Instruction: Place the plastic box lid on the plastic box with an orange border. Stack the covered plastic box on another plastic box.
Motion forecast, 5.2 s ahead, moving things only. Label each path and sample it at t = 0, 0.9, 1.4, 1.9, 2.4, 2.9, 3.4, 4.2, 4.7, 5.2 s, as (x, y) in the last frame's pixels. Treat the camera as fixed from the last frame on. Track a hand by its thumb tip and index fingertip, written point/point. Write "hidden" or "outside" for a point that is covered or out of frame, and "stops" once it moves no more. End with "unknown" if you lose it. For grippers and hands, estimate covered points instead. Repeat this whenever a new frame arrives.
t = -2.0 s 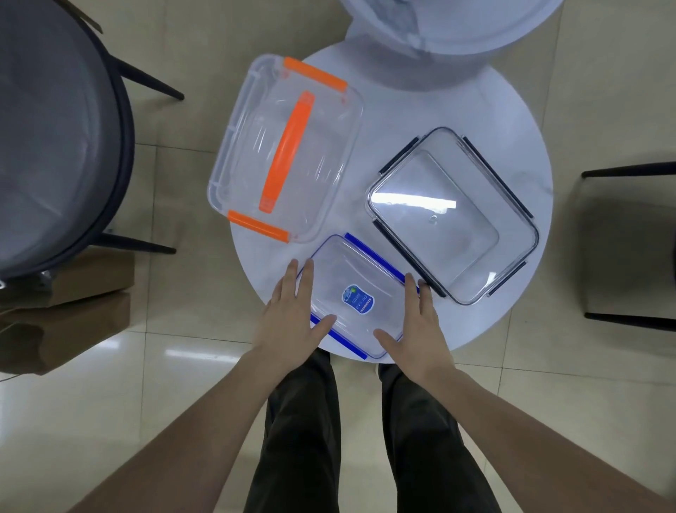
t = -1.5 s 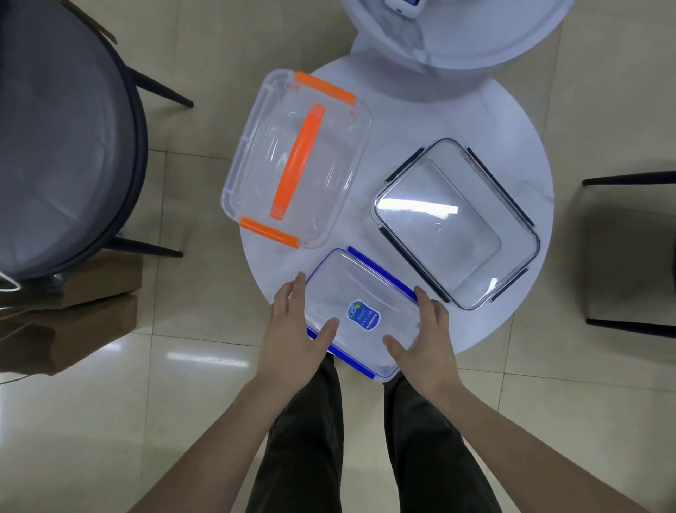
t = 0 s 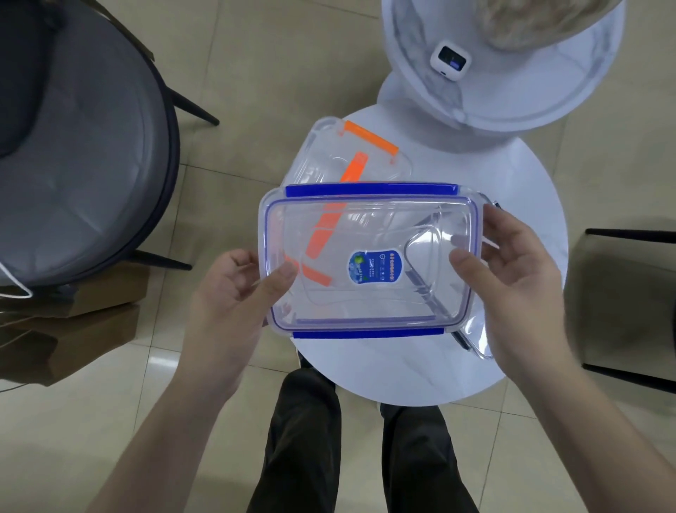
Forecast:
clear plastic box with blue-clipped lid: (372, 261) (344, 197) (344, 195) (346, 192) (350, 192) (344, 190) (343, 188) (343, 187) (342, 190) (313, 251)
clear plastic box with orange handle and clips: (338, 201) (338, 201) (338, 201) (338, 201) (338, 201) (338, 201) (338, 201) (338, 201) (335, 207) (313, 256)
left hand: (288, 266)/(277, 255) (293, 155)/(280, 176) (273, 151)/(277, 173) (270, 153)/(279, 179) (285, 228)/(285, 243) (298, 242)/(298, 261) (292, 237)/(293, 254) (285, 270)/(286, 277) (302, 265)/(298, 266) (259, 305)/(264, 292)
right hand: (451, 252)/(475, 208) (404, 208)/(402, 209) (400, 204)/(405, 197) (402, 208)/(398, 204) (401, 211)/(430, 189) (378, 219)/(387, 211) (376, 221)/(383, 217) (359, 263)/(365, 262) (341, 266)/(357, 262) (376, 304)/(380, 296)

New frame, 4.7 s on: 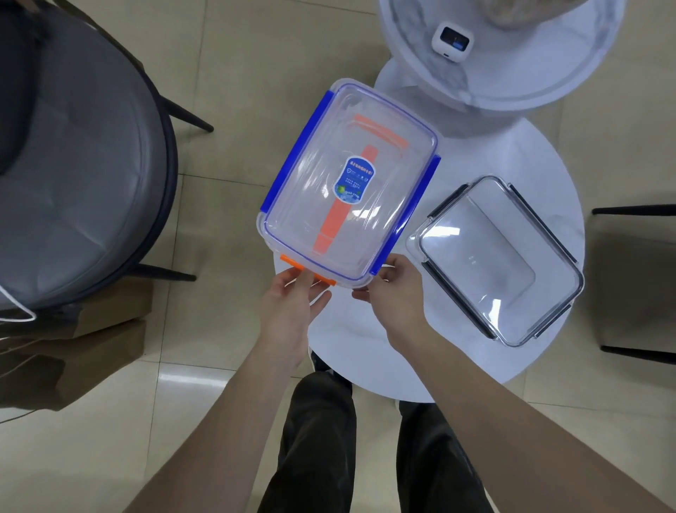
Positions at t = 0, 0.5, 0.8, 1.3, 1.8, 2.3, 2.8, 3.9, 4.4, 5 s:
clear plastic box with blue-clipped lid: (352, 183) (327, 249) (333, 285) (334, 287) (328, 275) (325, 263) (400, 244) (552, 243) (555, 244) (580, 233)
clear plastic box with orange handle and clips: (345, 201) (327, 254) (330, 287) (331, 289) (327, 280) (320, 272) (390, 260) (540, 253) (541, 255) (553, 247)
left hand: (316, 264)/(311, 266) (274, 309)/(279, 296) (273, 330)/(281, 317) (267, 329)/(276, 315) (252, 317)/(266, 311) (235, 314)/(248, 302) (293, 286)/(316, 277) (451, 254)/(457, 239) (450, 258)/(463, 253) (467, 248)/(490, 230)
right hand: (357, 263)/(372, 257) (396, 299)/(398, 291) (419, 258)/(412, 253) (397, 273)/(396, 261) (397, 268)/(396, 255) (406, 276)/(395, 253) (477, 282)/(479, 262) (619, 302)/(625, 273) (623, 295)/(633, 274) (630, 302)/(658, 298)

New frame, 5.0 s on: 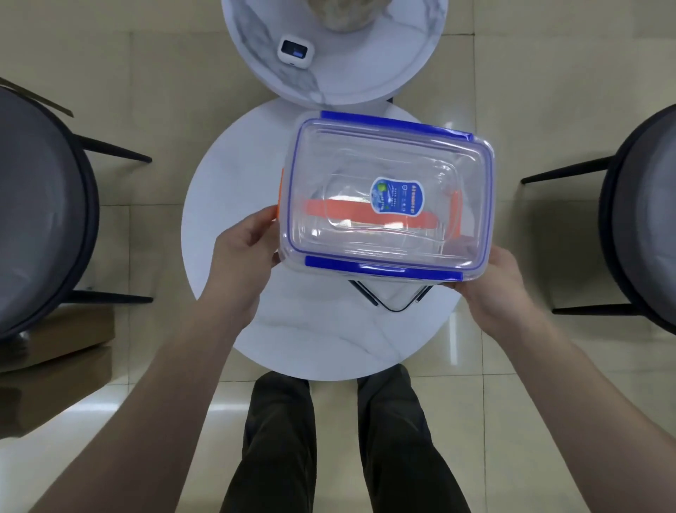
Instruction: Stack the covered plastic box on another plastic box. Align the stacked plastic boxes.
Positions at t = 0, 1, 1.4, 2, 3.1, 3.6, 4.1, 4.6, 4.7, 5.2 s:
clear plastic box with blue-clipped lid: (388, 198) (427, 208) (427, 220) (427, 209) (445, 203) (447, 202) (450, 203) (459, 194) (463, 193) (493, 171)
clear plastic box with orange handle and clips: (372, 214) (399, 219) (399, 228) (397, 222) (402, 219) (404, 216) (407, 216) (416, 210) (419, 208) (446, 186)
clear plastic box with black clips: (397, 250) (397, 250) (397, 250) (397, 250) (397, 250) (392, 232) (394, 232) (399, 229) (401, 228) (421, 212)
left hand: (283, 225)/(294, 206) (309, 185)/(304, 187) (308, 185)/(302, 195) (291, 185)/(296, 202) (313, 269)/(313, 278) (334, 252)/(321, 257) (335, 250)/(323, 254) (343, 247)/(335, 255) (346, 244)/(335, 252) (369, 223)/(355, 229)
right hand: (434, 250)/(436, 242) (431, 290)/(424, 268) (417, 308)/(413, 282) (422, 301)/(422, 281) (349, 298)/(342, 309) (357, 282)/(343, 296) (360, 281)/(343, 295) (366, 276)/(353, 295) (367, 274)/(360, 294) (385, 253)/(378, 271)

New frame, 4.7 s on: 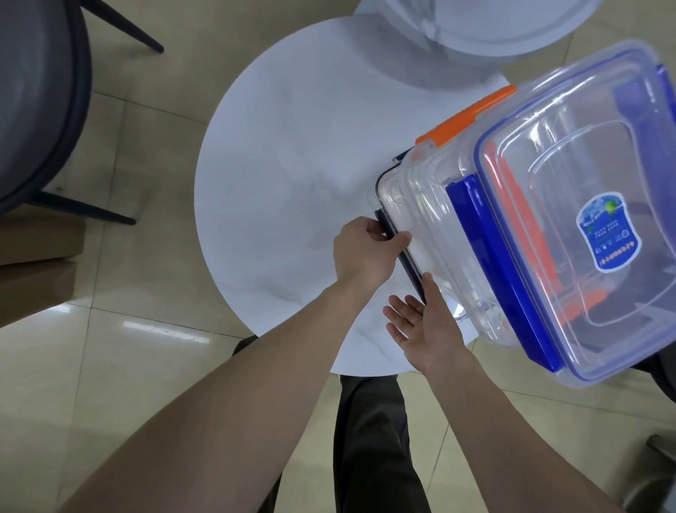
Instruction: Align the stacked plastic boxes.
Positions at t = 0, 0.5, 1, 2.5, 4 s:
clear plastic box with blue-clipped lid: (589, 219) (633, 201) outside outside outside
clear plastic box with orange handle and clips: (519, 219) (559, 201) (597, 165) (628, 127) (607, 121)
clear plastic box with black clips: (463, 227) (493, 213) (526, 187) (546, 157) (539, 158)
left hand: (406, 234)/(391, 239) (440, 216)/(417, 216) (475, 185)/(452, 190) (505, 146)/(479, 151) (502, 171)/(481, 176)
right hand: (421, 275)/(399, 292) (449, 257)/(428, 272) (485, 224)/(461, 244) (510, 188)/(477, 212) (506, 197)/(474, 204)

